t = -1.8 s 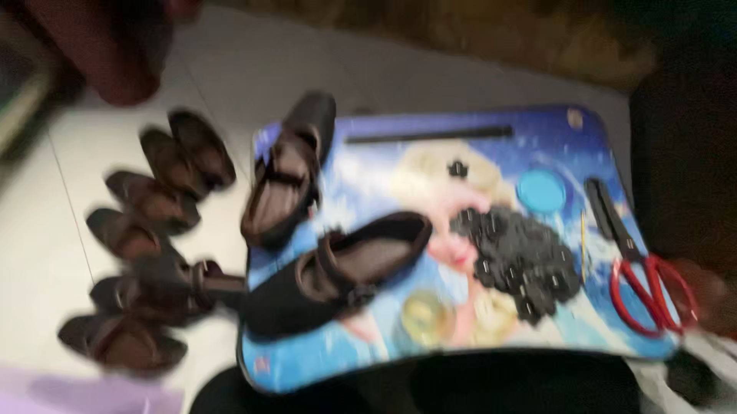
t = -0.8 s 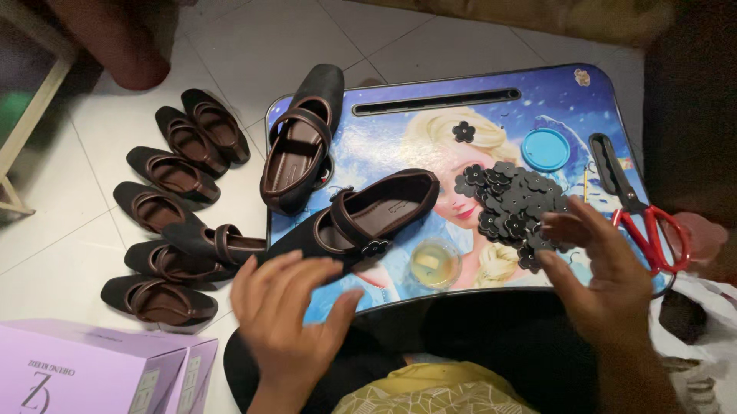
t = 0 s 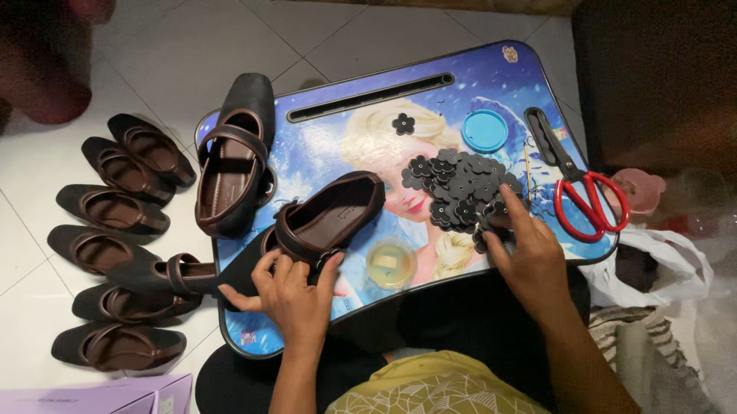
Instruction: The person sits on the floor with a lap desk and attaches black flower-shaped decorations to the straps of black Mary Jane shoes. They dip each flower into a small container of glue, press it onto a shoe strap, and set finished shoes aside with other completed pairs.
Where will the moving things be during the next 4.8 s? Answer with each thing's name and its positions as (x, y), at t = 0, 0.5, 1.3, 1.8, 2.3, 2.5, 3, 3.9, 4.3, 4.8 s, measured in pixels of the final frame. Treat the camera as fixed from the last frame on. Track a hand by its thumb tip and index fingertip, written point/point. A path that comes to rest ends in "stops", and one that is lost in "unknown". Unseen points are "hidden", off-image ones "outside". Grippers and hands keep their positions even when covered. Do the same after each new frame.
black flower decoration: (497, 216) (487, 214) (351, 289) (357, 284) (373, 293) (372, 296) (360, 292) (367, 293) (374, 296) (376, 299)
left hand: (339, 257)/(315, 263) (342, 270)/(265, 261) (343, 294)/(336, 275) (348, 294)/(338, 266) (359, 301)/(348, 266) (358, 302)/(344, 267) (346, 299)/(329, 266) (354, 299)/(340, 267) stops
right hand: (488, 237)/(508, 186) (506, 218)/(542, 170) (385, 307)/(395, 270) (397, 328)/(411, 296) (402, 318)/(375, 298) (405, 313)/(378, 298) (411, 304)/(393, 284) (394, 323)/(416, 299) (401, 318)/(376, 296) (408, 316)/(381, 294)

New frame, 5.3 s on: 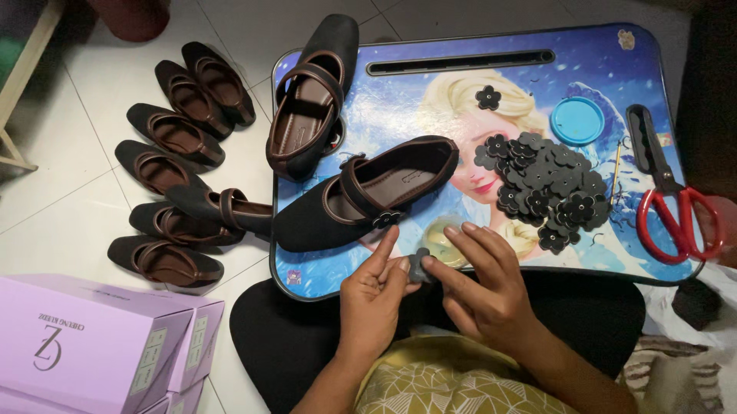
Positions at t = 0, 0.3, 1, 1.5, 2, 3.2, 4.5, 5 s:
black flower decoration: (420, 266) (418, 270) (391, 205) (371, 191) (370, 194) (351, 206) (363, 211) (363, 211)
left hand: (404, 264)/(395, 229) (398, 266)/(391, 229) (359, 207)/(342, 181) (350, 173)/(332, 136) (373, 198)/(328, 142) (362, 208)/(339, 163) (398, 256)/(382, 218) (388, 256)/(373, 221)
right hand: (452, 289)/(431, 261) (453, 276)/(450, 255) (412, 204)/(396, 144) (390, 182)/(342, 130) (385, 192)/(337, 138) (626, 211)/(683, 161) (439, 288)/(447, 243) (433, 289)/(450, 253)

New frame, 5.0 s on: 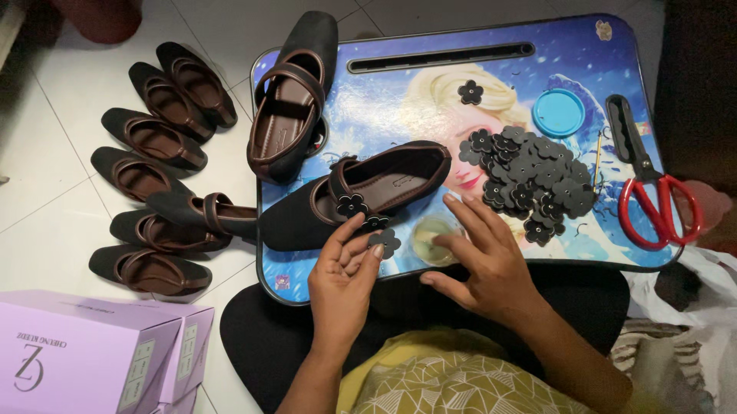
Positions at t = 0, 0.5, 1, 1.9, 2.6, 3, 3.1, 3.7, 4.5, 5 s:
black Mary Jane shoe: (355, 197) (355, 197) (355, 197) (355, 197) (355, 197) (360, 191) (361, 197) (358, 211) stops
black flower decoration: (351, 206) (351, 206) (351, 206) (351, 206) (351, 206) (359, 199) (371, 216) (364, 189) (366, 194) (369, 195)
black flower decoration: (385, 243) (394, 245) (414, 258) (410, 259) (421, 252) (417, 219) (408, 215) (386, 223) (384, 223) (380, 222)
left hand: (379, 250)/(362, 216) (385, 251)/(371, 216) (403, 261)/(388, 219) (398, 258)/(377, 214) (349, 222)/(340, 208) (341, 168)/(326, 148) (354, 181)/(332, 152) (362, 223)/(338, 182) (382, 233)/(338, 185) (383, 231)/(340, 186)
right hand: (424, 281)/(440, 245) (441, 303)/(464, 280) (445, 281)/(422, 255) (448, 285)/(425, 263) (442, 261)/(446, 221) (441, 226)/(442, 182) (432, 223)/(434, 173) (404, 222)/(400, 177) (400, 226)/(401, 185) (390, 223)/(394, 174)

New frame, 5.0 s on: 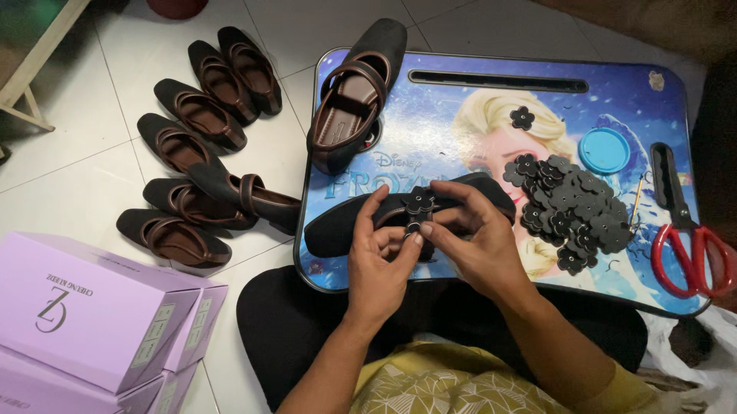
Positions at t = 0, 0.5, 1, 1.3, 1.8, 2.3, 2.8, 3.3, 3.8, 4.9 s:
black Mary Jane shoe: (409, 215) (409, 215) (407, 213) (407, 212) (404, 201) (296, 250) outside outside outside hidden
black Mary Jane shoe: (355, 97) (355, 97) (355, 97) (355, 97) (355, 97) (355, 97) (355, 97) (355, 97) (355, 97) (413, 158)
black flower decoration: (418, 200) (418, 193) (420, 188) (416, 188) (407, 173) (341, 191) outside hidden hidden hidden
black flower decoration: (417, 229) (418, 221) (414, 216) (415, 214) (410, 193) (364, 212) outside hidden hidden hidden
left hand: (419, 239)/(383, 189) (417, 227)/(391, 187) (418, 223)/(387, 179) (416, 213)/(389, 179) (405, 184)/(387, 160) (371, 222)/(332, 175) outside outside (239, 317)/(229, 311) (404, 226)/(387, 175)
right hand: (427, 232)/(437, 185) (433, 220)/(447, 166) (420, 197)/(441, 144) (425, 232)/(456, 161) (407, 235)/(427, 152) (418, 257)/(460, 184) (481, 213)/(476, 189) (496, 189)/(488, 179) (510, 231)/(548, 173) (561, 235)/(617, 192)

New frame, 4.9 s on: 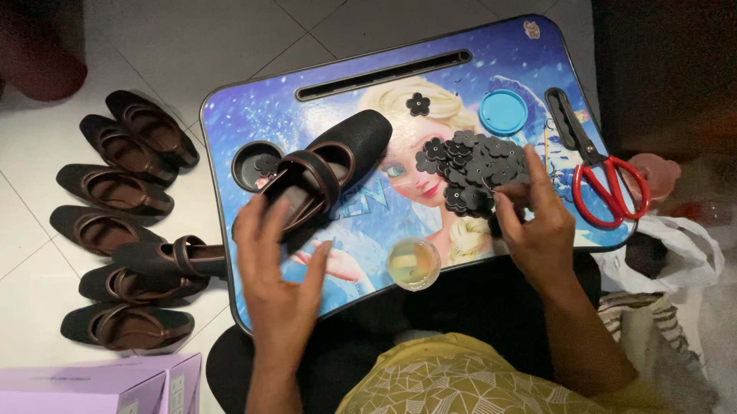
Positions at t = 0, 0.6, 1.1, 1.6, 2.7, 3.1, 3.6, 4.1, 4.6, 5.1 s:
black Mary Jane shoe: (317, 178) (314, 179) (314, 179) (314, 179) (314, 179) (314, 179) (314, 179) (315, 176) (333, 201) (337, 205)
black flower decoration: (497, 193) (345, 246) (356, 259) (370, 260) (403, 278) (396, 277) (403, 282) (395, 223) (342, 232) (345, 233)
left hand: (330, 249)/(293, 205) (345, 250)/(341, 240) (357, 263)/(352, 247) (368, 267)/(354, 236) (386, 285)/(339, 237) (380, 282)/(333, 236) (384, 282)/(340, 232) (345, 210)/(315, 184) (344, 239)/(331, 222) (370, 262)/(338, 235)
right hand: (492, 203)/(526, 146) (405, 298)/(409, 262) (403, 291)/(423, 261) (428, 316)/(437, 288) (427, 293)/(406, 278) (430, 292)/(407, 278) (430, 280)/(427, 261) (414, 227)/(415, 180) (365, 226)/(351, 177) (364, 229)/(351, 184)

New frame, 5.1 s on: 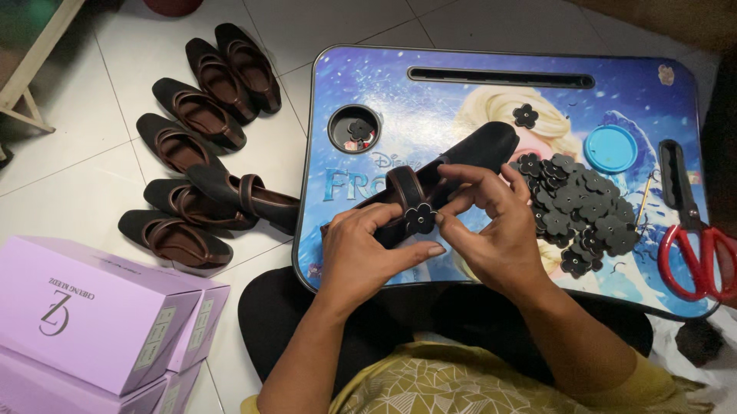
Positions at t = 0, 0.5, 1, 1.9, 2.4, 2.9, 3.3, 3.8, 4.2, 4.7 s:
black Mary Jane shoe: (421, 191) (422, 191) (423, 191) (405, 184) (417, 182) (390, 158) (362, 157) stops
black flower decoration: (420, 219) (421, 215) (420, 211) (424, 212) (426, 212) (415, 169) hidden hidden hidden hidden
black flower decoration: hidden hidden hidden hidden hidden hidden (575, 222) (459, 276) (407, 257) (413, 259)
left hand: (435, 254)/(410, 219) (429, 228)/(409, 220) (423, 216)/(406, 215) (428, 206)/(410, 215) (418, 180)/(390, 173) (407, 117)/(371, 145) (357, 139)/(353, 162) (464, 282)/(463, 258) (409, 263)/(409, 237) (411, 264)/(412, 239)
right hand: (439, 221)/(443, 174) (438, 219)/(446, 174) (436, 223)/(455, 162) (554, 272)/(601, 225) (587, 267)/(645, 225) (584, 244)/(636, 205) (588, 229)/(648, 195) (480, 288)/(505, 238) (452, 293)/(471, 257) (468, 312)/(493, 286)

